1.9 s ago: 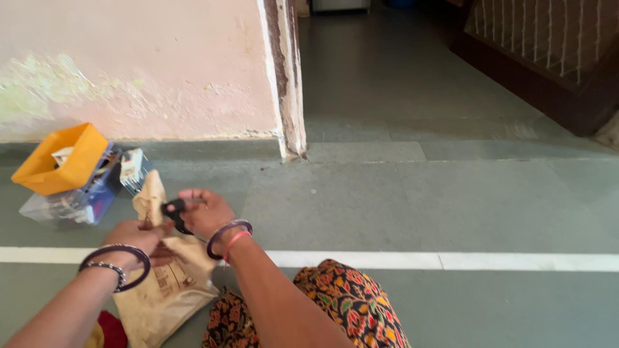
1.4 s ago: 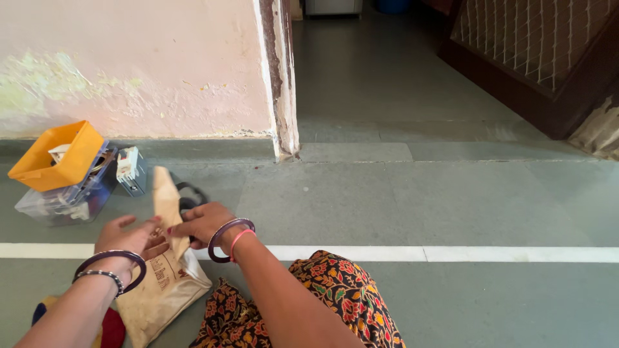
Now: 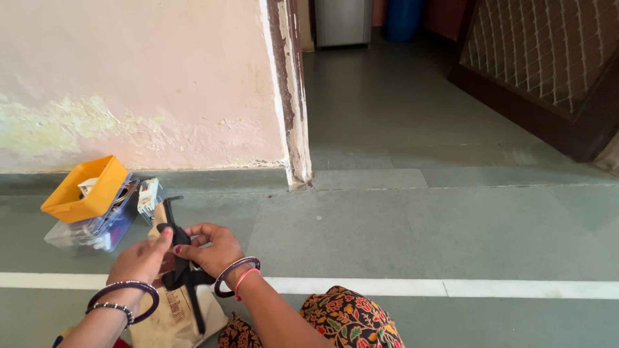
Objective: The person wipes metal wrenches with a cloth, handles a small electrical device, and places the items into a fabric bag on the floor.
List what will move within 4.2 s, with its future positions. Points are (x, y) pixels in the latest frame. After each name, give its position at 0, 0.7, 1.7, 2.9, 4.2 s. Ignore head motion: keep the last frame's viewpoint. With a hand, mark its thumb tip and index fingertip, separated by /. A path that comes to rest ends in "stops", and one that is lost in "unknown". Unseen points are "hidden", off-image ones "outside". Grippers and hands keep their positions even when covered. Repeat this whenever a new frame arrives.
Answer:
beige printed fabric bag with black handles: (174, 295) (178, 289) (177, 291) (176, 286) (184, 279)
left hand: (170, 233)/(175, 252) (177, 255)/(183, 249) (171, 233)/(175, 225) (171, 201)/(174, 213) (193, 222)/(183, 237)
right hand: (180, 253)/(188, 239) (204, 237)/(213, 215) (189, 227)/(186, 209) (207, 218)/(194, 211) (218, 229)/(208, 229)

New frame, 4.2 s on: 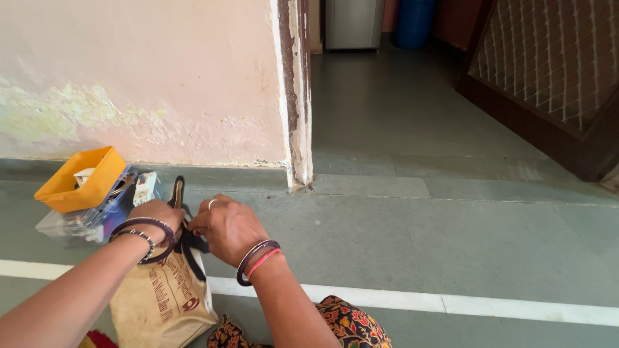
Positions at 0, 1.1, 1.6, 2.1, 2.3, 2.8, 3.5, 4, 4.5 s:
beige printed fabric bag with black handles: (164, 280) (173, 285) (192, 257) (201, 253) (168, 260) (181, 246) (179, 223) (121, 179) (99, 204)
left hand: (180, 219)/(167, 234) (147, 268)/(132, 266) (138, 306)/(130, 320) (141, 271)/(136, 280) (156, 235)/(153, 242) (167, 202)/(133, 188) (136, 143)/(139, 141) (26, 88)/(29, 68) outside
right hand: (203, 230)/(192, 229) (164, 269)/(172, 238) outside/(153, 293) (160, 308)/(161, 269) (183, 267)/(175, 248) (202, 196)/(192, 189) (180, 186)/(202, 154) (116, 93)/(108, 83) (78, 116)/(72, 106)

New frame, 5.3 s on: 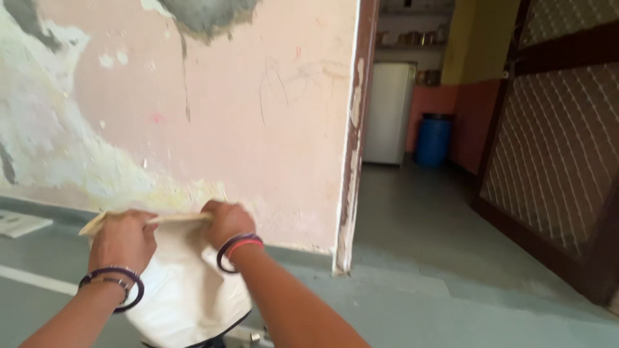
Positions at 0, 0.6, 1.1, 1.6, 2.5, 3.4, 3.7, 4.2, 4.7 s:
beige printed fabric bag with black handles: (182, 280) (84, 307) (112, 344) outside (99, 338) (118, 342) (150, 345) outside outside
left hand: (151, 230)/(157, 221) (58, 257)/(61, 246) outside outside outside outside outside outside outside
right hand: (212, 229)/(207, 213) (123, 266)/(128, 247) outside outside (116, 311)/(126, 307) outside outside outside outside

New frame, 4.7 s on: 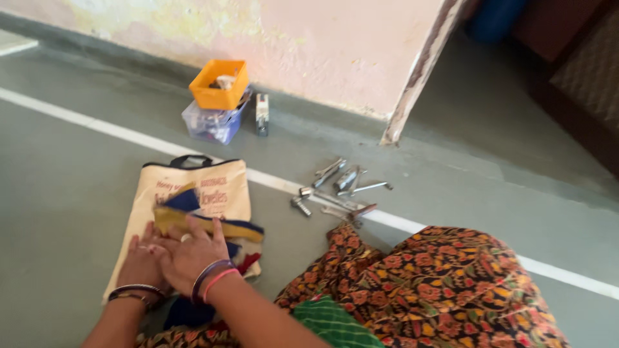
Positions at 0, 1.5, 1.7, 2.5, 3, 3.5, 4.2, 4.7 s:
beige printed fabric bag with black handles: (184, 215) (200, 224) (185, 236) (222, 238) (225, 236) (205, 239) (176, 245) (176, 235)
yellow, red and navy cloth: (208, 237) (207, 253) (225, 253) (224, 284) (211, 295) (241, 272) (232, 272) (223, 275)
left hand: (177, 258)/(168, 233) (138, 233)/(148, 234) (160, 241)/(150, 234) (154, 281)/(152, 263) (158, 279)/(152, 264) (146, 280)/(130, 258) (202, 287)/(184, 257) (178, 273)/(180, 238)
right hand: (167, 255)/(168, 241) (166, 284)/(157, 250) (204, 245)/(212, 215) (180, 305)/(179, 295) (152, 305)/(145, 290) (227, 277)/(214, 265) (205, 283)/(206, 259) (203, 294)/(199, 277)

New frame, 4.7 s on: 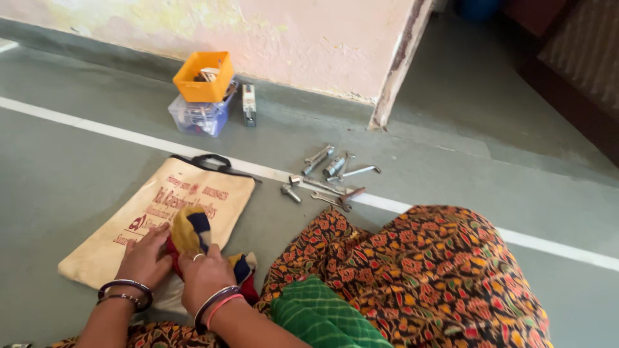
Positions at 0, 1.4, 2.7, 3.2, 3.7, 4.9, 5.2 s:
beige printed fabric bag with black handles: (164, 222) (127, 253) (141, 271) (147, 261) (157, 244) (145, 262) (142, 253)
yellow, red and navy cloth: (208, 256) (205, 242) (190, 256) (189, 260) (161, 279) (209, 233) (234, 246)
left hand: (169, 259)/(169, 226) (175, 234)/(167, 213) (158, 236)/(120, 226) (143, 229)/(109, 220) (59, 237)/(50, 244) (189, 233)/(170, 216) (200, 240)/(181, 217)
right hand: (191, 275)/(186, 260) (181, 248)/(185, 222) (158, 205)/(154, 186) (177, 230)/(168, 217) (78, 322)/(67, 285) (196, 227)/(195, 207) (234, 235)/(228, 211)

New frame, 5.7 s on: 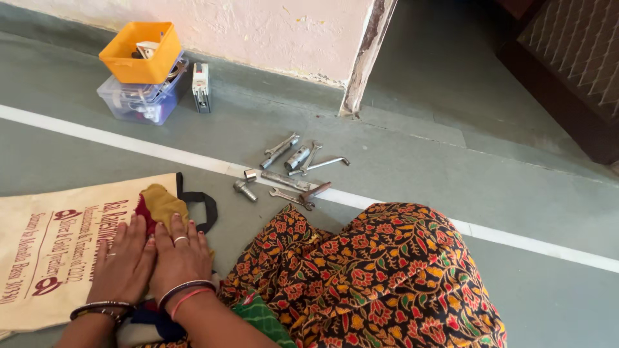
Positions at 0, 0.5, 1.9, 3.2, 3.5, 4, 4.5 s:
beige printed fabric bag with black handles: (82, 251) (92, 226) (78, 212) stops
yellow, red and navy cloth: (169, 246) (206, 245) (255, 219) (242, 259) (225, 264) (229, 259) (222, 263)
short steel bolt-like socket bit: (245, 190) (245, 190) (257, 184) hidden hidden (220, 218) hidden
left hand: (152, 246)/(139, 220) (173, 245)/(154, 206) (254, 197)/(262, 178) (218, 184)/(217, 198) (216, 218)/(212, 221) (226, 224)/(222, 214) (226, 208)/(226, 196)
right hand: (156, 248)/(161, 222) (219, 225)/(214, 202) (261, 191)/(267, 192) (238, 221)/(240, 184) (225, 234)/(232, 219) (219, 233)/(230, 235) (223, 229)/(231, 200)

